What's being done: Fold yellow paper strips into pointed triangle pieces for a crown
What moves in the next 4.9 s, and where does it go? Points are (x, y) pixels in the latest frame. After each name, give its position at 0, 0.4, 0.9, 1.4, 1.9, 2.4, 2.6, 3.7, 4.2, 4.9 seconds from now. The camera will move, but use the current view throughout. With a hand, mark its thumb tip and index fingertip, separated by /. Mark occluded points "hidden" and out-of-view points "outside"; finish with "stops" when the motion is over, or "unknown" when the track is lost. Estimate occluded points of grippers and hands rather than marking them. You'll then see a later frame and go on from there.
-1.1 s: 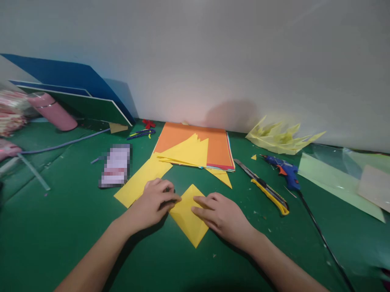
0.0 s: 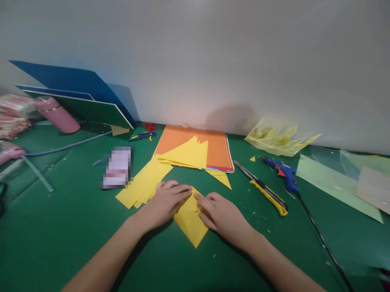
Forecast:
folded yellow paper: (193, 217) (192, 218) (192, 218) (192, 218) (196, 215) (198, 216) (202, 216) stops
left hand: (183, 197)/(193, 195) (183, 198)/(192, 197) (181, 199)/(191, 198) (184, 199)/(190, 199) (184, 200)/(195, 200) (193, 202)/(196, 201) (200, 209)/(201, 203) (197, 209)/(201, 193) stops
right hand: (200, 212)/(194, 201) (198, 212)/(192, 204) (198, 212)/(193, 206) (196, 212)/(195, 204) (213, 192)/(210, 194) (212, 192)/(207, 195) (212, 195)/(206, 198) (211, 199)/(205, 199) stops

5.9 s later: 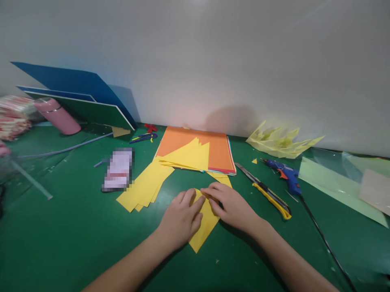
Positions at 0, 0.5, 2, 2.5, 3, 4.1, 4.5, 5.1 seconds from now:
folded yellow paper: (205, 220) (205, 220) (205, 219) (205, 219) (204, 221) (193, 219) stops
left hand: (198, 211)/(205, 199) (197, 212)/(205, 197) (198, 212)/(205, 197) (198, 213)/(202, 200) (197, 213)/(202, 202) (177, 193)/(180, 197) (176, 198)/(184, 202) (180, 200)/(185, 204)
right hand: (211, 197)/(201, 195) (208, 196)/(196, 192) (227, 204)/(214, 200) (212, 202)/(211, 199) (206, 203)/(204, 208) (205, 203)/(191, 193) (206, 202)/(193, 193) (205, 202)/(190, 190)

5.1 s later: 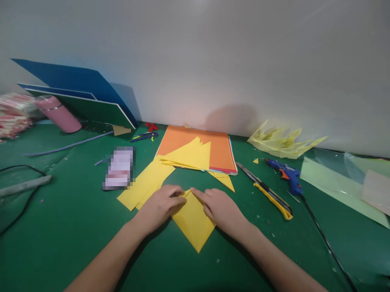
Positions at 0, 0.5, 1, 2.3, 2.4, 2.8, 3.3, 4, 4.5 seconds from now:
left hand: (181, 199)/(186, 203) (178, 201)/(185, 202) (177, 201)/(184, 203) (177, 201)/(183, 207) (178, 201)/(183, 206) (177, 201)/(183, 203) (177, 199)/(186, 198) (168, 195)/(171, 201) (180, 202)/(181, 206)

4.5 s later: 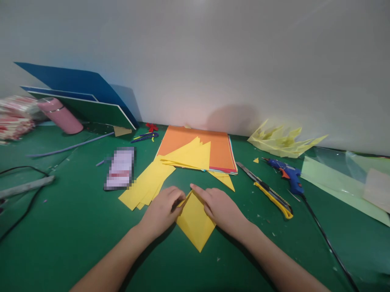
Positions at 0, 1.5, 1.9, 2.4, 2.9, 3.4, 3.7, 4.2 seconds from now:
folded yellow paper: (196, 219) (196, 217) (197, 218) (197, 209) (191, 201) (193, 206) stops
left hand: (181, 201)/(182, 205) (191, 231)/(186, 214) (191, 230)/(189, 213) (189, 209)/(183, 209) (172, 195)/(176, 188) (174, 208)/(185, 212) (190, 207)/(192, 196) (199, 237)/(195, 189)
right hand: (207, 201)/(191, 187) (197, 212)/(197, 191) (200, 215)/(199, 196) (201, 206)/(202, 183) (210, 194)/(202, 194) (213, 203)/(198, 202) (203, 201)/(196, 201) (197, 209)/(192, 188)

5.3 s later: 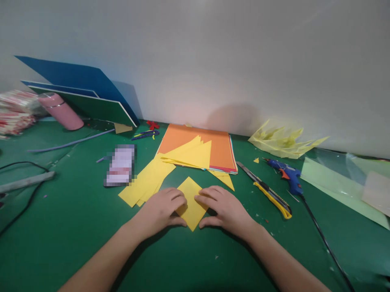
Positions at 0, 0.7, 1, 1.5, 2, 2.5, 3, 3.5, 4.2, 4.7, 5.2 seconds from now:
folded yellow paper: (192, 204) (192, 195) (192, 193) (191, 191) (192, 192) (191, 192) (192, 192) (192, 198) (197, 203) (204, 196) (205, 196)
left hand: (188, 226)/(183, 209) (182, 201)/(180, 205) (176, 196)/(178, 197) (175, 192)/(176, 197) (178, 197)/(185, 198) (172, 195)/(182, 197) (178, 196)/(182, 192) (183, 200)/(183, 196) (190, 204)/(189, 196) (189, 194)/(184, 191) (188, 192)/(182, 195)
right hand: (196, 230)/(193, 200) (198, 215)/(200, 207) (203, 202)/(204, 206) (203, 193)/(199, 189) (208, 193)/(199, 193) (212, 195)/(196, 189) (209, 196)/(195, 188) (198, 198)/(195, 189) (198, 194)/(196, 193) (209, 182)/(207, 187) (209, 182)/(207, 188)

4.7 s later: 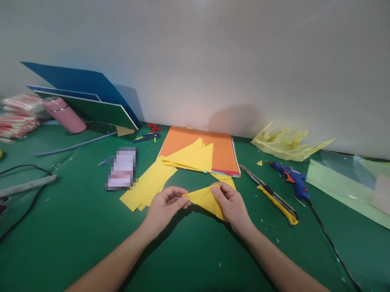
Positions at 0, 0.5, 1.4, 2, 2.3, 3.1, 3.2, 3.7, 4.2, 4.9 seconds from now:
folded yellow paper: (207, 200) (207, 200) (208, 202) (207, 203) (206, 204) (206, 203) (207, 203) (206, 204) (202, 210) (192, 197)
left hand: (191, 198)/(186, 195) (190, 196)/(184, 198) (189, 196)/(179, 198) (118, 166)/(121, 167) (165, 185)/(166, 181) (190, 208)/(183, 203) (189, 207)/(183, 204) (185, 204)/(183, 199) (189, 210)/(186, 212) (184, 202)/(183, 198)
right hand: (212, 186)/(210, 191) (211, 186)/(210, 191) (210, 189)/(209, 192) (210, 189)/(210, 194) (208, 190)/(208, 196) (209, 189)/(209, 194) (210, 189)/(210, 195) (208, 189)/(209, 196) (202, 196)/(202, 202) (204, 199)/(206, 193)

